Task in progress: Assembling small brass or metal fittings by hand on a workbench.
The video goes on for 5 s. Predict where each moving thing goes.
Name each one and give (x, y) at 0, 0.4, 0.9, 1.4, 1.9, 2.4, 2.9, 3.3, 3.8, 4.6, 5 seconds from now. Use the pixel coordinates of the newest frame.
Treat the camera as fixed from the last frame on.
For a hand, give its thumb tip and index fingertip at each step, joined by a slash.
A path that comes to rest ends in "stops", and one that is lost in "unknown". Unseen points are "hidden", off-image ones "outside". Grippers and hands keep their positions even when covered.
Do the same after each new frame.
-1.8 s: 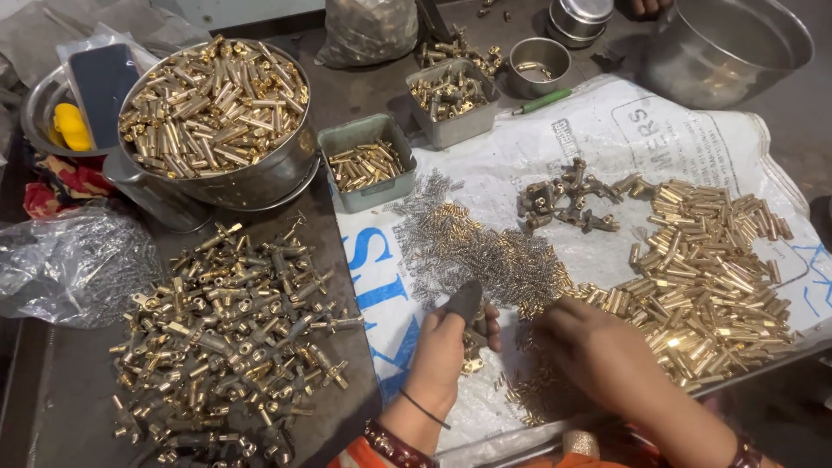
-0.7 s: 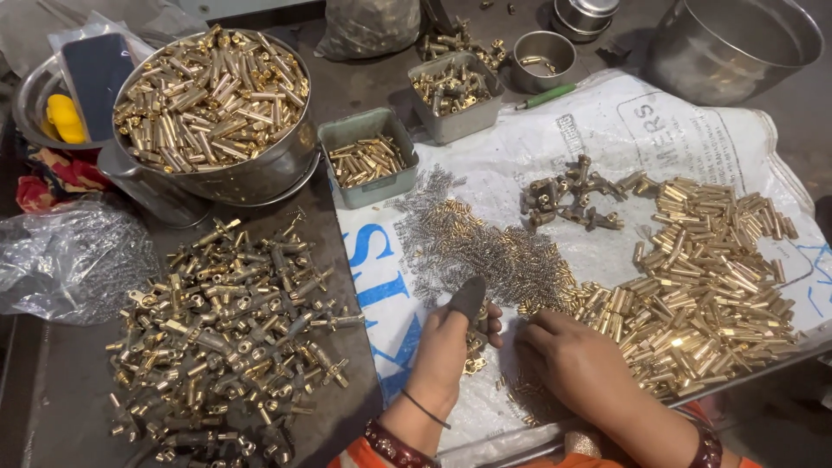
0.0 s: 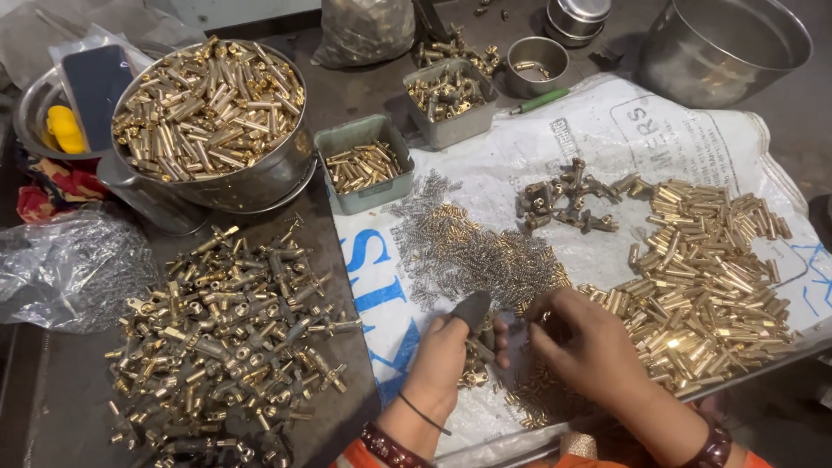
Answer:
brass fitting with flat tab: (591, 222) (591, 222) (591, 222) (591, 222) (591, 222) (591, 222) (596, 217) (510, 331) (462, 303) (513, 345) (513, 341)
left hand: (477, 304)/(498, 324) (479, 311)/(499, 326) (476, 324)/(486, 325) (483, 321)/(500, 324) (263, 311)/(238, 287) (470, 308)/(455, 259) (495, 332)/(511, 307) (529, 352)/(532, 318) (483, 312)/(478, 274) (520, 361)/(526, 333) (521, 363)/(524, 334)
right hand: (534, 331)/(536, 312) (526, 333)/(523, 316) (513, 345)/(511, 327) (520, 355)/(524, 338) (585, 360)/(582, 346) (580, 367)/(579, 350) (603, 232)/(600, 207) (566, 306)/(558, 286) (506, 432)/(492, 420) (540, 340)/(537, 323) (540, 342)/(543, 324)

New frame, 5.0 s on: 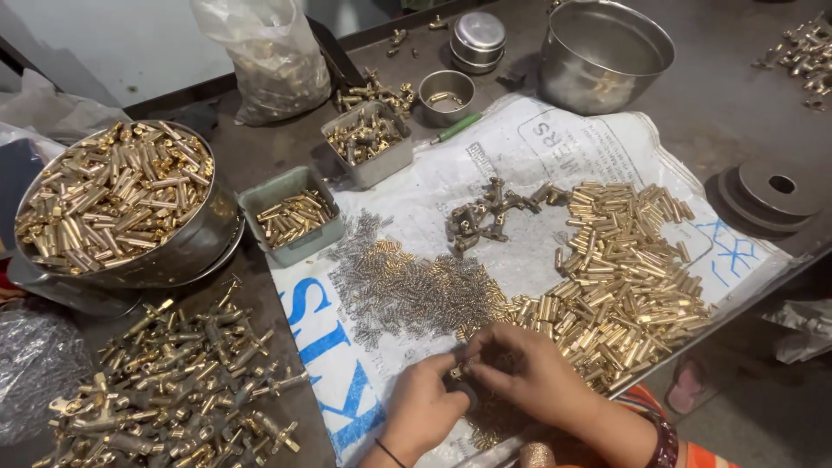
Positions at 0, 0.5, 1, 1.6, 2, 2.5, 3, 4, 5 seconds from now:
brass fitting with flat tab: (455, 373) (451, 361) (437, 360) (447, 368) (453, 377) (422, 368) (422, 379) (444, 391) hidden
brass fitting with flat tab: hidden hidden hidden (485, 239) (485, 239) (485, 239) (485, 239) (485, 239) (466, 283)
short brass rod: (559, 257) (561, 257) (562, 257) (463, 349) (461, 368) hidden hidden hidden hidden
left hand: (464, 395)/(466, 363) (454, 387)/(463, 353) (448, 375)/(453, 347) (463, 385)/(460, 354) (469, 389)/(477, 375) (421, 336)/(443, 358) (419, 341)/(443, 365) (435, 359)/(447, 363) (436, 370)/(441, 338)
right hand: (475, 372)/(476, 353) (526, 300)/(518, 289) (549, 270)/(560, 260) (477, 344)/(465, 331) (478, 363)/(465, 348) (477, 407)/(462, 393) (454, 402)/(455, 380) (458, 382)/(460, 368) (488, 282)/(479, 271)

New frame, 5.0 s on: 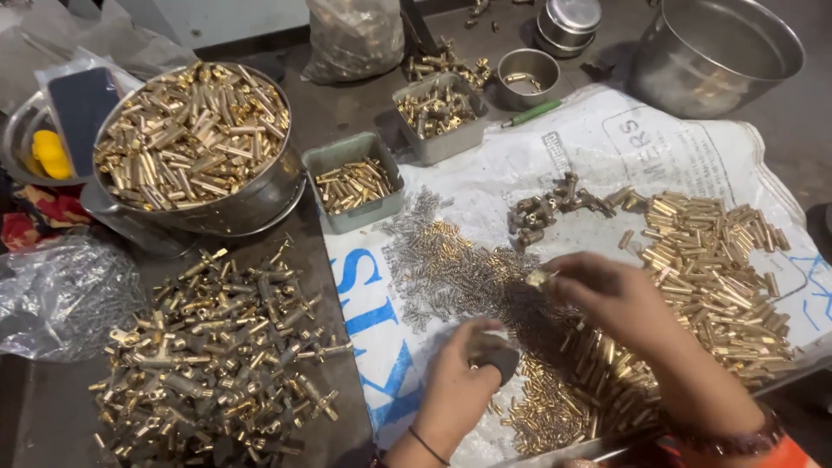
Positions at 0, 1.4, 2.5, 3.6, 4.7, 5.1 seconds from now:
brass fitting with flat tab: (541, 279) (504, 360) (510, 345) (516, 360) (514, 369) (512, 369)
short brass rod: (625, 239) (625, 239) (623, 239) (540, 338) (525, 359) (523, 359)
left hand: (497, 363)/(504, 332) (506, 377)/(510, 340) (514, 373)/(530, 340) (522, 381)/(524, 348) (523, 388)/(533, 358) (520, 388)/(526, 365)
right hand: (562, 282)/(552, 269) (542, 364)/(535, 345) (619, 245)/(622, 234) (562, 340)/(547, 323) (540, 360)/(541, 345) (536, 361)/(537, 348)

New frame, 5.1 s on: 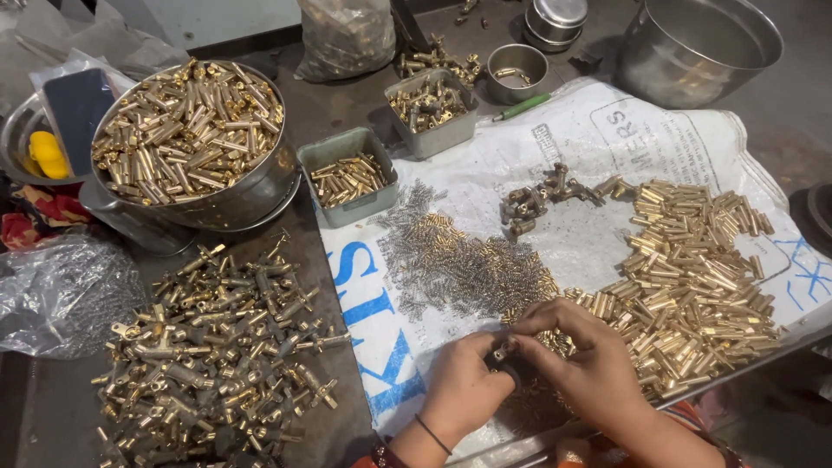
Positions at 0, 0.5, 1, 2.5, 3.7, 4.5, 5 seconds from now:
brass fitting with flat tab: (498, 354) (497, 354) (501, 356) (482, 368) hidden hidden hidden
brass fitting with flat tab: (586, 192) (586, 192) (586, 192) (586, 192) (585, 220) (507, 320) (475, 324)
left hand: (506, 373)/(512, 350) (506, 374)/(515, 350) (518, 376)/(531, 360) (473, 332)/(478, 339) (490, 339)/(506, 338) (496, 357)/(498, 310) (479, 346)/(485, 316)
right hand: (521, 345)/(521, 332) (516, 347)/(519, 333) (527, 350)/(513, 319) (506, 360)/(505, 343) (609, 218)/(598, 201) (535, 319)/(522, 293) (506, 361)/(508, 338)

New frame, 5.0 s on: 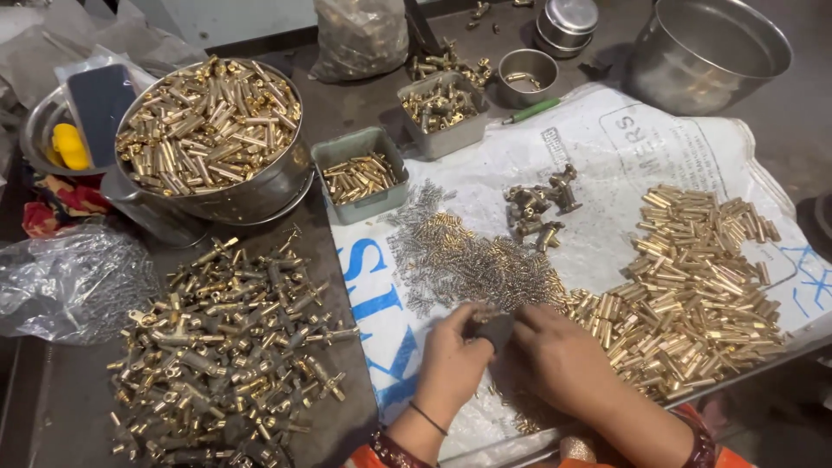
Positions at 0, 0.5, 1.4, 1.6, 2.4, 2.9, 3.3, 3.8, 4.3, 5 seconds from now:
brass fitting with flat tab: (484, 320) (503, 342) (491, 331) (497, 337) (510, 342) (508, 340) (489, 359) stops
short brass rod: hidden hidden (642, 266) (552, 293) (519, 333) (516, 336) hidden hidden hidden hidden
left hand: (486, 342)/(493, 314) (510, 366)/(520, 336) (496, 348)/(510, 321) (501, 357)/(509, 330) (520, 359)/(517, 337) (511, 364)/(525, 343) (491, 325)/(507, 333) (491, 322)/(508, 332) (482, 322)/(496, 329) (472, 323)/(487, 325)
right hand: (513, 358)/(514, 335) (520, 341)/(520, 327) (627, 263)/(630, 255) (567, 297)/(559, 290) (533, 329)/(528, 325) (529, 334)/(526, 330) (532, 343)/(528, 331) (526, 343)/(529, 329) (517, 351)/(510, 330) (510, 339)/(510, 326)

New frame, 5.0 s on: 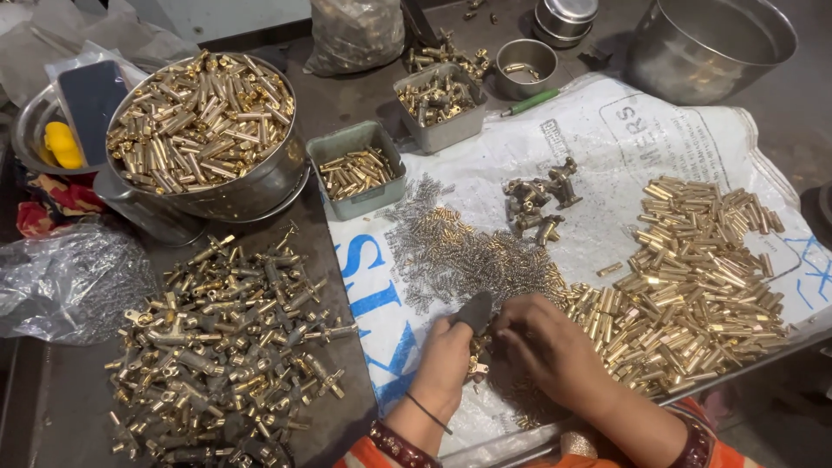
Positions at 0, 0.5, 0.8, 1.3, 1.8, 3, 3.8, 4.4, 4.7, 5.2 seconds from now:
brass fitting with flat tab: (478, 356) (476, 354) (476, 355) (479, 344) (479, 361) (467, 351) (462, 335) (471, 339) hidden hidden
brass fitting with flat tab: (547, 229) (547, 229) (547, 229) (547, 229) (560, 238) (450, 306) (474, 309) (492, 322) (461, 318) (476, 334)
left hand: (470, 319)/(485, 321) (467, 312)/(483, 316) (470, 318)/(480, 320) (472, 304)/(494, 320) (485, 334)/(496, 326) (471, 313)/(472, 288) (477, 338)/(476, 302) (489, 344)/(490, 309) (481, 330)/(494, 313) (493, 341)/(495, 312)
right hand: (507, 336)/(506, 323) (505, 335)/(504, 323) (499, 338)/(501, 322) (524, 291)/(526, 274) (575, 244)/(572, 226) (510, 323)/(505, 304) (519, 301)/(512, 284) (510, 311)/(508, 289) (524, 308)/(516, 290) (513, 329)/(505, 309)

